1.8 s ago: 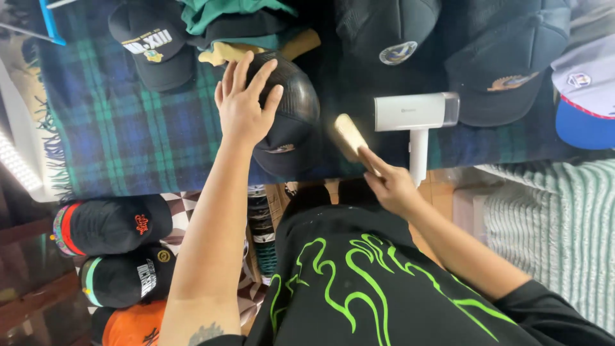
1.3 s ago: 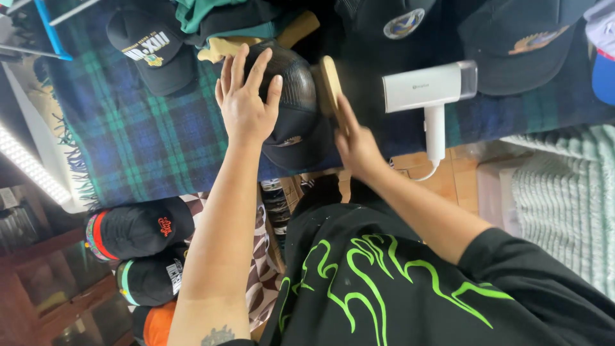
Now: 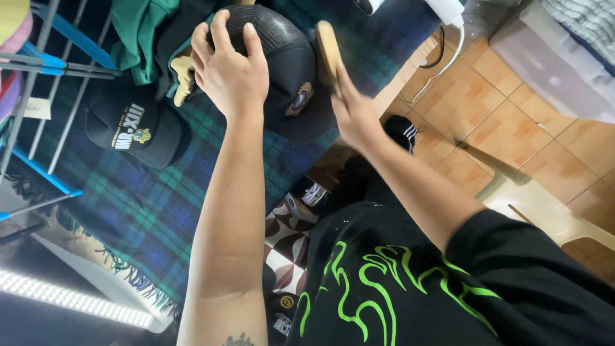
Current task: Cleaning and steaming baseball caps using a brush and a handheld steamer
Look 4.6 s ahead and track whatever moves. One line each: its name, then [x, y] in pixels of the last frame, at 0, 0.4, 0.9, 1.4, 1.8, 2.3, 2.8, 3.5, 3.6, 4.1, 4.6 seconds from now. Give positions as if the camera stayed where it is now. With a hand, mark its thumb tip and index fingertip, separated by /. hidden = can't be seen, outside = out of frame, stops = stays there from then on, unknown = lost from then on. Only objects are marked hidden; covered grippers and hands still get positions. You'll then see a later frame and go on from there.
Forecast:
wooden brush: [332, 63] [332, 195] [327, 51] [274, 140] [411, 74] [328, 32] [286, 176] [258, 144] [259, 127] [216, 142] [179, 63]
black mesh cap with gold emblem: [279, 72] [287, 74] [282, 72] [288, 73] [287, 71] [265, 75] [264, 82] [258, 81] [245, 83] [269, 90] [245, 91]
left hand: [247, 29]/[226, 15] [247, 26]/[228, 12] [243, 30]/[224, 14] [242, 32]/[224, 15] [243, 31]/[224, 15] [254, 129]/[221, 115] [287, 180]/[275, 169] [273, 164]/[250, 155] [277, 152]/[247, 143] [247, 155]/[209, 149] [188, 83]/[169, 60]
right hand: [336, 98]/[339, 63] [349, 220]/[338, 193] [338, 91]/[337, 57] [292, 142]/[261, 142] [422, 105]/[418, 82] [334, 57]/[337, 27] [322, 203]/[316, 198] [217, 60]/[201, 57] [219, 57]/[201, 55] [219, 53]/[200, 57] [200, 48]/[165, 13]

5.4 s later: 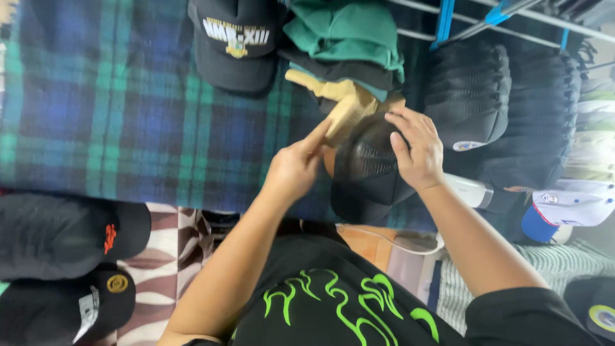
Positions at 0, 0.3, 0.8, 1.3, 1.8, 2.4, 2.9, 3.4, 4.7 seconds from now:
wooden brush: [338, 125] [346, 143] [359, 200] [414, 259] [389, 239] [413, 238] [314, 219] [284, 226] [286, 260]
black mesh cap with gold emblem: [370, 168] [371, 173] [367, 158] [370, 169] [372, 171] [373, 183] [371, 182] [374, 182] [377, 185]
left hand: [324, 151]/[327, 121] [335, 169]/[333, 139] [357, 221]/[360, 211] [401, 277]/[422, 262] [379, 254]/[397, 244] [406, 257]/[418, 243] [331, 241]/[313, 232] [312, 241]/[302, 237] [307, 270]/[290, 254]
right hand: [392, 133]/[387, 115] [392, 130]/[385, 112] [390, 129]/[386, 111] [390, 130]/[386, 109] [390, 134]/[388, 115] [374, 159]/[363, 145] stops

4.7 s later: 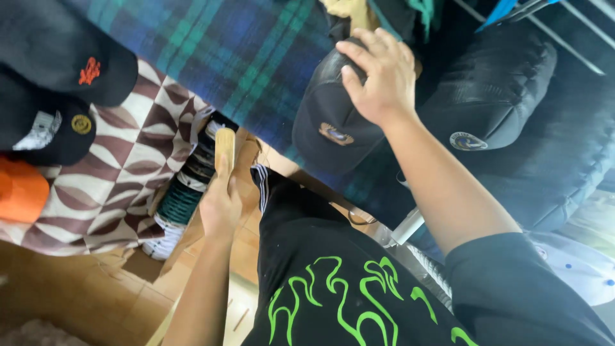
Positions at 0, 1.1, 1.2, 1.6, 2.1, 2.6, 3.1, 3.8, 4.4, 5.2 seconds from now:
wooden brush: [224, 161] [314, 44] [290, 66] [266, 61] [250, 49] [232, 36] stops
black mesh cap with gold emblem: [338, 111] [351, 95] [352, 99] [351, 113] [346, 92] [378, 165] [478, 150] [321, 14] [303, 7] [356, 66]
white square logo sticker: hidden hidden hidden hidden hidden hidden [316, 165] [316, 165] [337, 151] [347, 52]
left hand: [238, 180]/[229, 154] [301, 68]/[313, 39] [282, 78]/[296, 57] [248, 80]/[267, 59] outside [322, 128]/[335, 147] [431, 101]/[440, 53] [279, 63]/[288, 56] [244, 46]/[260, 37] [271, 103]/[255, 97]
right hand: [344, 66]/[340, 43] [408, 63]/[405, 48] [407, 98]/[411, 84] [336, 171]/[338, 169] [360, 179]/[368, 168] [414, 215]/[431, 203] [469, 229]/[489, 228] [347, 151]/[351, 146] [328, 146]/[335, 146] [347, 85]/[340, 53]

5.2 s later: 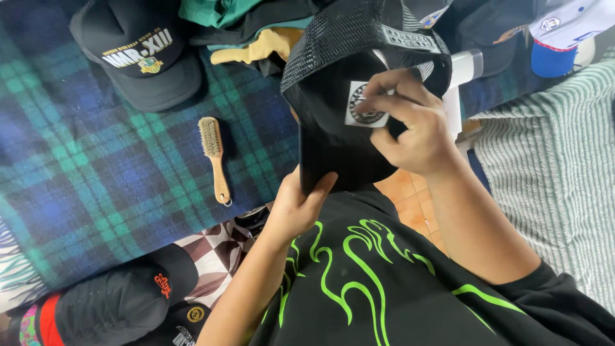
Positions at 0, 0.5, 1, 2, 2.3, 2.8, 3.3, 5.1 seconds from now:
black mesh cap with gold emblem: [351, 91] [356, 85] [399, 100] [424, 132] [419, 131] [428, 145] [428, 125] outside
white square logo sticker: [366, 104] [348, 97] [371, 112] [404, 135] [398, 150] [391, 168] hidden outside
left hand: [331, 177]/[317, 185] [328, 184]/[326, 173] [346, 192]/[349, 155] [378, 190]/[375, 187] [364, 190]/[366, 186] [366, 200]/[372, 185] [368, 171]/[376, 145] [484, 61]/[467, 71]
right hand: [382, 117]/[360, 108] [363, 95]/[368, 84] [391, 97]/[386, 106] [420, 134]/[411, 138] [416, 135]/[417, 138] [405, 135]/[414, 140] [403, 130]/[405, 130] outside

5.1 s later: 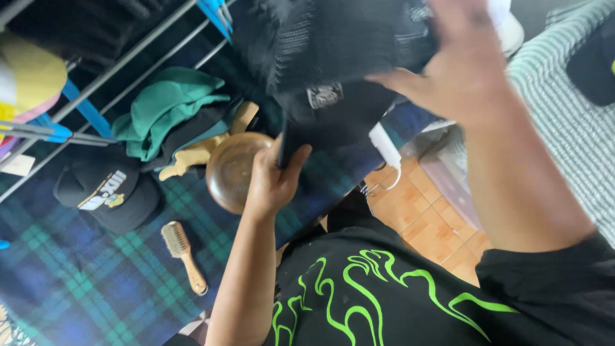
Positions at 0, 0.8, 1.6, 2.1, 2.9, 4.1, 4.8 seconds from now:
black mesh cap with gold emblem: [346, 72] [434, 5] [419, 70] [400, 77] [403, 64] [402, 53] [393, 50]
white handheld steamer: [384, 146] [384, 146] [384, 146] [361, 121] [339, 137] stops
left hand: [306, 147]/[298, 158] [471, 71]/[439, 32] [425, 99]/[384, 97] [396, 117]/[369, 87] [406, 64]/[373, 33] [399, 4]/[391, 6] [402, 63]/[350, 66]
right hand: [368, 73]/outside [456, 34]/[446, 20] [435, 61]/[437, 50] [424, 70]/[425, 52] [424, 79]/[431, 61] [404, 92]/[415, 58] [410, 23]/[412, 14]

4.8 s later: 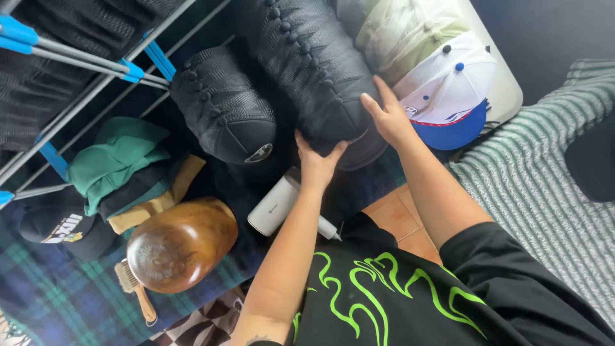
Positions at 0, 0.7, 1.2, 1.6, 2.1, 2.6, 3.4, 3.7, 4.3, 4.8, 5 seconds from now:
rounded wooden hat block: [182, 245] [182, 245] [182, 245] [177, 249] [168, 257] [176, 254] [190, 269] [196, 274] hidden hidden hidden
black cap with white NMR-XIII lettering: [65, 228] [65, 228] [65, 228] [65, 228] [65, 228] [64, 232] [119, 289] [138, 254] [189, 256] [172, 267] [180, 261]
left hand: [346, 143]/[296, 131] [338, 147]/[304, 134] [292, 168]/[258, 146] [175, 252]/[153, 239] [122, 283]/[113, 282] [78, 251]/[98, 252] [91, 291]/[97, 285] [112, 287]/[116, 288] [220, 295]/[220, 288] [195, 298]/[199, 292] [210, 291]/[218, 291]
right hand: [362, 95]/[373, 75] [357, 68]/[366, 65] [345, 109]/[348, 84] [218, 242]/[202, 233] [145, 245]/[132, 238] [153, 241]/[143, 230] [110, 268]/[106, 245] [161, 219]/[153, 204] [152, 210]/[148, 214] [131, 233]/[133, 236] [139, 223]/[136, 230]

